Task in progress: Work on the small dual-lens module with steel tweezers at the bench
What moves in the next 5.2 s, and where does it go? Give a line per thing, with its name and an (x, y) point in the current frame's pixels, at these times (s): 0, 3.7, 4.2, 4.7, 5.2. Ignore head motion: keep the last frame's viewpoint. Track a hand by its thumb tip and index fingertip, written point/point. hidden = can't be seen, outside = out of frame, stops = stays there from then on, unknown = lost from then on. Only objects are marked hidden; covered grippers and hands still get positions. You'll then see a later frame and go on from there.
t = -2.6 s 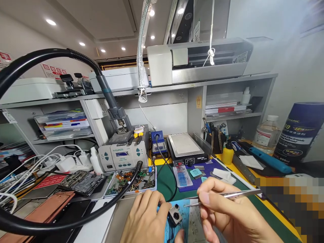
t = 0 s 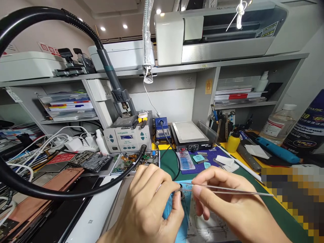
small dual-lens camera module: (181, 191) (180, 196) (180, 195) (179, 181) (175, 181)
steel tweezers: (228, 191) (219, 164) (220, 162) (231, 163) (238, 168)
right hand: (189, 189)/(195, 193) (197, 160)/(195, 164) (198, 158)/(196, 163) (202, 161)/(200, 161) (206, 162)/(208, 171)

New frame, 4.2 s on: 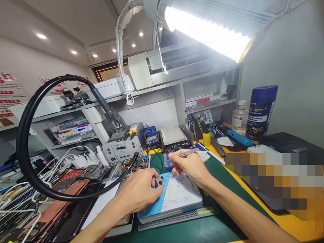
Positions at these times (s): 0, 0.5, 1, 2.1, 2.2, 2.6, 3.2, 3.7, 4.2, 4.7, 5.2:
small dual-lens camera module: (159, 182) (157, 173) (153, 172) (159, 184) (160, 185) (157, 183) (149, 170) (151, 172) (150, 172) (153, 174) (155, 178)
steel tweezers: (185, 153) (187, 152) (185, 154) (186, 174) (186, 173) (190, 178) (183, 167) (182, 173) (182, 172) (179, 167) (179, 169)
left hand: (158, 186)/(158, 183) (157, 176)/(160, 170) (153, 176)/(155, 168) unknown
right hand: (169, 153)/(169, 157) (168, 154)/(169, 155) (167, 154)/(170, 160) (163, 174)/(167, 182) (163, 175)/(168, 184) (165, 177)/(169, 183) (161, 164)/(167, 174) (160, 171)/(162, 180) (160, 171)/(163, 180) (158, 169)/(165, 175) (157, 171)/(163, 176)

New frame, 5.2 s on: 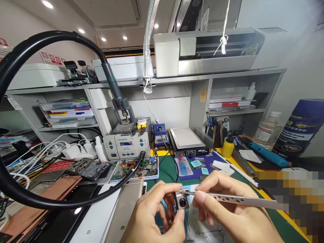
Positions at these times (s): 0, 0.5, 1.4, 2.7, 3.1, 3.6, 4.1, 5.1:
small dual-lens camera module: (182, 200) (185, 202) (182, 202) (178, 193) (176, 190) (172, 183) (175, 185) (185, 204)
steel tweezers: (233, 199) (232, 203) (241, 215) (231, 194) (232, 187) (233, 179) (220, 180) (219, 189)
left hand: (181, 211)/(185, 190) (176, 215)/(188, 194) (174, 215)/(186, 195) (182, 205)/(178, 183) (181, 203)/(174, 182) (170, 178)/(170, 177) (174, 184)/(173, 185) (184, 221)/(185, 190)
right hand: (193, 193)/(201, 202) (191, 198)/(201, 210) (199, 201)/(206, 212) (201, 194)/(205, 200) (200, 180)/(206, 200) (204, 170)/(210, 190) (196, 173)/(190, 188) (194, 207)/(201, 215)

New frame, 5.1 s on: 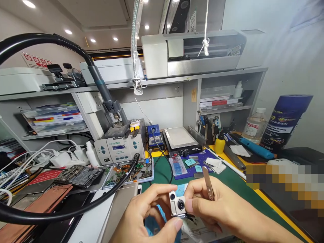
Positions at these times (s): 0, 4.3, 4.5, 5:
small dual-lens camera module: (178, 204) (174, 213) stops
left hand: (176, 221)/(177, 190) (176, 229)/(180, 206) (171, 222)/(180, 206) (172, 226)/(181, 206)
right hand: (186, 206)/(192, 213) (179, 216)/(188, 222) (179, 216)/(189, 224) (176, 213)/(188, 223)

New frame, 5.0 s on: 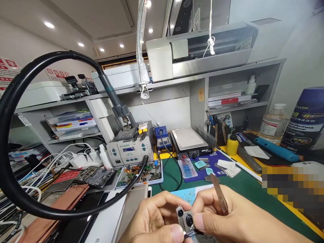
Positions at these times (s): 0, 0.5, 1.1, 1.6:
steel tweezers: (220, 195) (220, 195) (221, 193) (241, 185)
left hand: (184, 232)/(192, 211) (184, 235)/(194, 211) (183, 232)/(193, 210) (179, 236)/(185, 210)
right hand: (187, 218)/(200, 229) (188, 221)/(201, 229) (189, 217)/(203, 228) (226, 159)/(210, 189)

